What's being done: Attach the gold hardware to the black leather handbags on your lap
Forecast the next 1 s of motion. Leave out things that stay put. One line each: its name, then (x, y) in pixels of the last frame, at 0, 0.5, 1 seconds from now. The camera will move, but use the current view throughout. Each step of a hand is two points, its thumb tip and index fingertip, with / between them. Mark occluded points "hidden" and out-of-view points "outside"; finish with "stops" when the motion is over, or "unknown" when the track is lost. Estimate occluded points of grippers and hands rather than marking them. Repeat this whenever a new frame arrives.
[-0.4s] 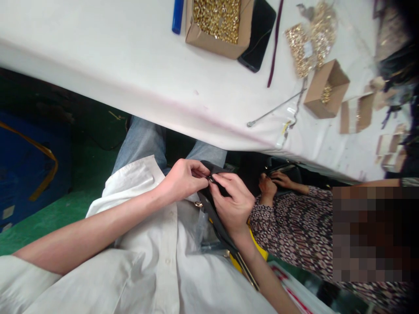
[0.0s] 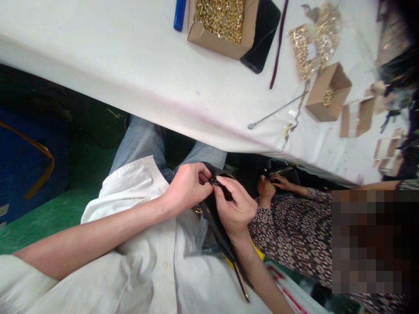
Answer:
black leather handbag: (215, 220) (237, 225) (234, 233)
left hand: (208, 187)/(213, 183) (237, 193)/(233, 190) (226, 184)/(220, 180)
right hand: (219, 187)/(217, 178) (239, 193)/(235, 190) (234, 199)/(234, 205)

